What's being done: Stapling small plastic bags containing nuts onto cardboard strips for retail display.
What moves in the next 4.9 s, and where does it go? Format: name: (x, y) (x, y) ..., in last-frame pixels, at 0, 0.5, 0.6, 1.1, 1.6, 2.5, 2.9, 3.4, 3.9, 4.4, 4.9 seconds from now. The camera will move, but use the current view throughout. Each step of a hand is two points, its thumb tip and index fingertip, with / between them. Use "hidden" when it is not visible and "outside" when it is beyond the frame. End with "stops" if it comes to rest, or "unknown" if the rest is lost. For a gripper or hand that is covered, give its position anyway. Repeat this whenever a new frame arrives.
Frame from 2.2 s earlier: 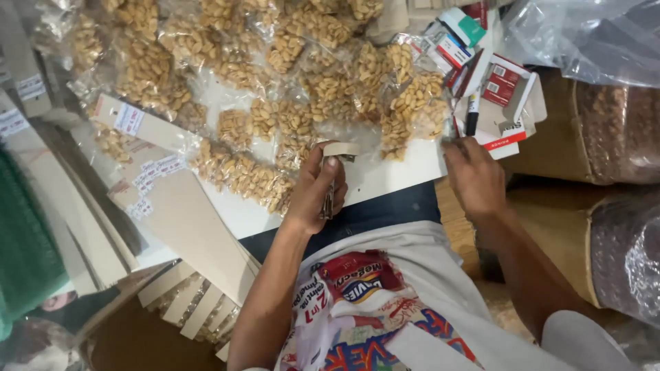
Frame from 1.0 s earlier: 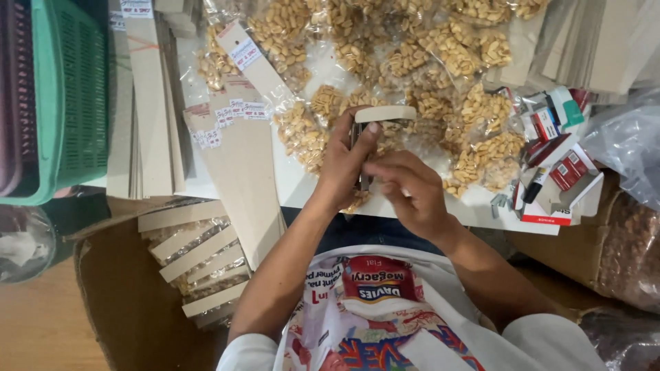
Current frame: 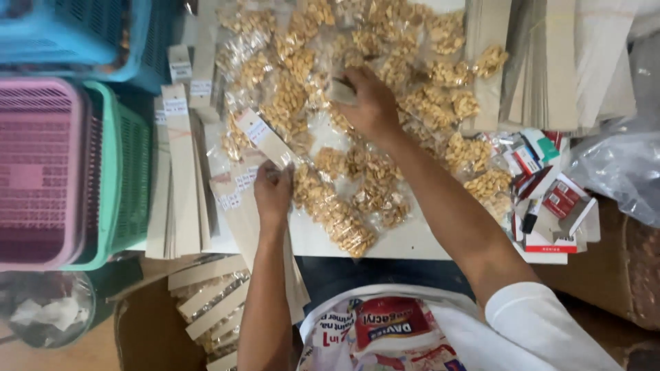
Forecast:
beige stapler: (343, 93) (340, 76) (319, 108) (299, 106) (327, 102) (324, 104) (325, 118) (395, 177) (417, 206) (443, 240) (379, 187)
cardboard strip with nut bags: (296, 173) (287, 163) (289, 162) (294, 162) (321, 168) (312, 174) (306, 196) outside (236, 324) hidden hidden
labelled cardboard strip: hidden hidden hidden hidden hidden hidden hidden hidden hidden (272, 224) (201, 162)
small bag of nuts: hidden (291, 118) (327, 137) (301, 170) (323, 171) (308, 162) (312, 202) outside hidden hidden hidden
small bag of nuts: hidden hidden hidden hidden hidden hidden hidden hidden hidden (367, 195) (362, 159)
left hand: (289, 165)/(283, 168) (272, 162)/(275, 165) (277, 158)/(282, 153) (275, 161)/(283, 181) (302, 169)/(312, 160) (284, 159)/(290, 182) (283, 199)/(290, 221) outside (271, 337)/(268, 345) (295, 274)/(268, 268) (268, 266)/(260, 259)
right hand: (332, 102)/(338, 81) (313, 105)/(322, 103) (318, 152)/(304, 105) (280, 115)/(287, 105) (317, 99)/(299, 122) (304, 103)/(304, 106) (338, 125)/(329, 107) (381, 158)/(387, 165) (492, 165)/(517, 158) (431, 234)/(433, 226) (379, 177)/(384, 169)

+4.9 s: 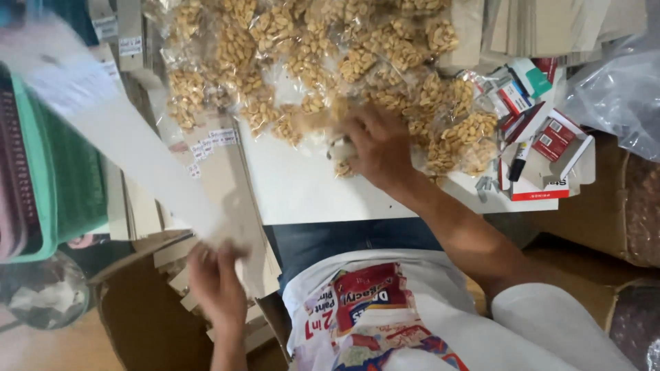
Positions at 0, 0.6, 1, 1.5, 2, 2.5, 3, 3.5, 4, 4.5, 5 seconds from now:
beige stapler: (342, 149) (314, 147) (312, 126) (318, 81) (393, 48) (363, 85) (294, 114) (268, 69) (292, 88) (273, 172) (292, 148)
labelled cardboard strip: (129, 139) (237, 84) (230, 96) (223, 36) (233, 44) (206, 46) (215, 65) (199, 66) (234, 67) (200, 75) (206, 67)
small bag of nuts: (320, 118) (299, 193) (295, 182) (308, 156) (312, 149) (288, 147) hidden hidden hidden hidden hidden
small bag of nuts: hidden hidden hidden hidden hidden (334, 74) (283, 154) (279, 151) (295, 158) (283, 191) (297, 184)
left hand: (227, 245)/(217, 239) (279, 168)/(293, 162) (276, 163)/(282, 174) (295, 152)/(284, 139) (295, 138)/(297, 152) (268, 132)/(271, 150) (231, 126)/(264, 131) (251, 144)/(265, 162) (269, 153)/(285, 156) (259, 172)/(271, 165) (279, 177)/(288, 170)
right hand: (343, 138)/(344, 129) (292, 165)/(294, 132) (284, 146)/(288, 117) (311, 67)/(295, 101) (398, 58)/(408, 33) (389, 91)/(350, 67) (286, 131)/(281, 111) (250, 67)/(249, 90) (275, 82)/(279, 106) (279, 153)/(280, 152) (284, 159)/(289, 137)

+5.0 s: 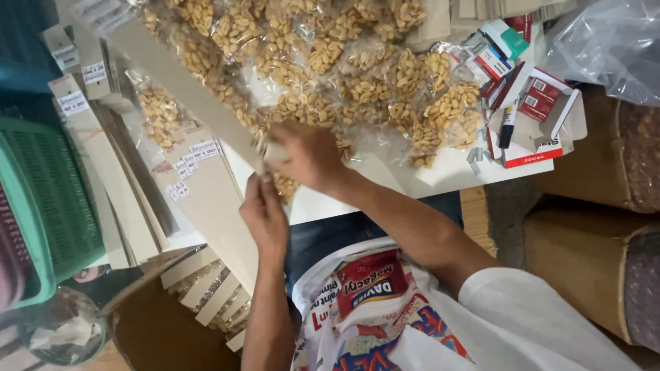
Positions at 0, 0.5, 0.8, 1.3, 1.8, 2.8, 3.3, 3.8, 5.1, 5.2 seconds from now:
beige stapler: (273, 150) (295, 174) (296, 199) (286, 189) (312, 177) (324, 63) (292, 187) (275, 84) (269, 87) (265, 82)
labelled cardboard strip: (170, 82) (192, 93) (212, 90) (225, 86) (209, 100) (209, 90) (221, 82) (249, 87) (224, 100) (227, 101)
small bag of nuts: (285, 185) (266, 148) (267, 185) (254, 173) (275, 171) (291, 172) hidden hidden hidden hidden
small bag of nuts: hidden hidden hidden hidden hidden hidden (276, 149) (305, 172) (285, 164) (287, 163)
left hand: (265, 182)/(273, 173) (250, 162)/(255, 152) (252, 158)/(260, 162) (268, 159)/(275, 148) (253, 154)/(268, 169) (258, 155)/(255, 143) (261, 150)/(274, 150) (285, 157)/(290, 145) (256, 148)/(264, 168) (260, 151)/(266, 175)
right hand: (268, 163)/(268, 139) (280, 158)/(284, 152) (267, 187)/(275, 185) (262, 182)/(269, 170) (288, 170)/(296, 156) (328, 59)/(319, 44) (280, 165)/(285, 163) (256, 74)/(270, 115) (248, 99)/(249, 90) (245, 82)/(255, 109)

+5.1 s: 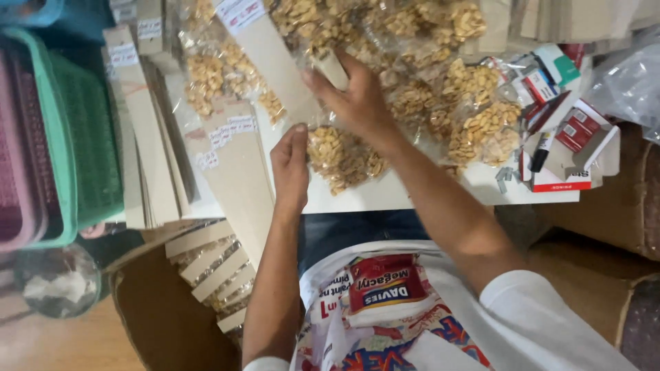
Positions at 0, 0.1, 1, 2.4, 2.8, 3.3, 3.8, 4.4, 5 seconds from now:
beige stapler: (330, 68) (331, 61) (358, 48) (350, 93) (355, 104) (309, 85) (302, 58) (327, 67) (282, 43)
labelled cardboard strip: (280, 74) (284, 76) (261, 84) (255, 110) (260, 103) (269, 108) (299, 109) (278, 106) (288, 118)
small bag of nuts: hidden hidden hidden hidden (308, 149) (300, 141) (324, 152) (305, 138) hidden
small bag of nuts: hidden hidden hidden hidden hidden hidden hidden (331, 102) (311, 147)
left hand: (301, 127)/(305, 149) (305, 130)/(305, 156) (286, 128)/(278, 121) (271, 138)/(271, 163) (271, 132)/(266, 125) (278, 128)/(293, 138) (303, 139)/(312, 155) (267, 124)/(271, 115) (287, 134)/(298, 152)
right hand: (309, 76)/(308, 68) (315, 57)/(314, 87) (375, 72)/(362, 36) (349, 78)/(348, 91) (334, 138)/(341, 122) (291, 105)/(295, 93) (286, 51)/(275, 83) (305, 83)/(312, 61) (265, 28)/(283, 75)

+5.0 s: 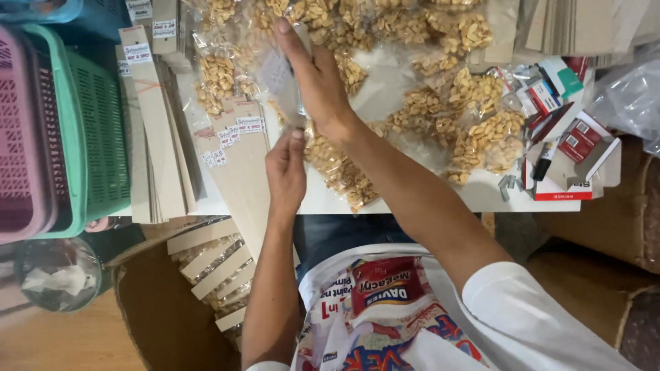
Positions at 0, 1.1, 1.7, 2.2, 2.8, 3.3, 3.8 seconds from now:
beige stapler: (299, 46) (343, 123) (301, 79) (320, 52) (382, 69) (313, 55) (343, 49)
labelled cardboard strip: (299, 118) (266, 142) (297, 121) (316, 133) (303, 122) (311, 125) (317, 146)
small bag of nuts: (321, 147) (279, 152) hidden hidden hidden hidden hidden
small bag of nuts: hidden (324, 115) (306, 128) (327, 151) (307, 125) hidden hidden
small bag of nuts: hidden hidden hidden (367, 67) (363, 81) (308, 116) (320, 145)
left hand: (298, 133)/(308, 151) (246, 146)/(240, 141) (279, 122)/(277, 109) (309, 133)/(310, 119) (279, 115)/(271, 106) (283, 110)/(292, 133) (293, 147)/(304, 160)
right hand: (284, 31)/(297, 77) (356, 119)/(340, 111) (285, 97)/(282, 81) (301, 40)/(299, 81) (366, 73)/(368, 63) (285, 71)/(305, 61) (315, 53)/(312, 73)

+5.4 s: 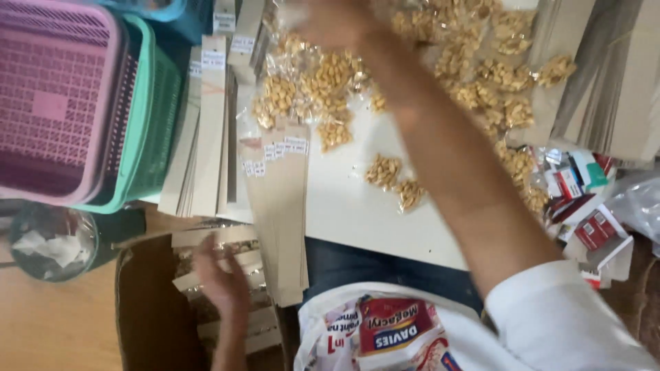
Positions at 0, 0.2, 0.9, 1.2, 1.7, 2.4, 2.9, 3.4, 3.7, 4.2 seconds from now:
beige stapler: (292, 14) (294, 89) (385, 31) (411, 14) (408, 148) (360, 243) (380, 231) (412, 204) stops
labelled cardboard strip: hidden hidden (295, 183) (294, 181) (297, 192) (280, 174) (264, 108) (285, 81) (288, 81) (290, 80)
fanned stack of cardboard strips: (278, 211) (278, 203) (302, 166) (308, 163) (300, 191) (316, 196) stops
small bag of nuts: hidden hidden hidden hidden (339, 199) (339, 199) (360, 208) (382, 186) stops
left hand: (225, 245)/(212, 231) (300, 245)/(276, 220) (319, 230)/(299, 202) (320, 228)/(297, 200) (313, 261)/(284, 241) (282, 253)/(271, 251) (302, 210)/(302, 194) (321, 197)/(323, 181) (324, 197)/(327, 188) (324, 197)/(327, 190)
right hand: (291, 31)/(282, 3) (297, 96)/(287, 70) unknown

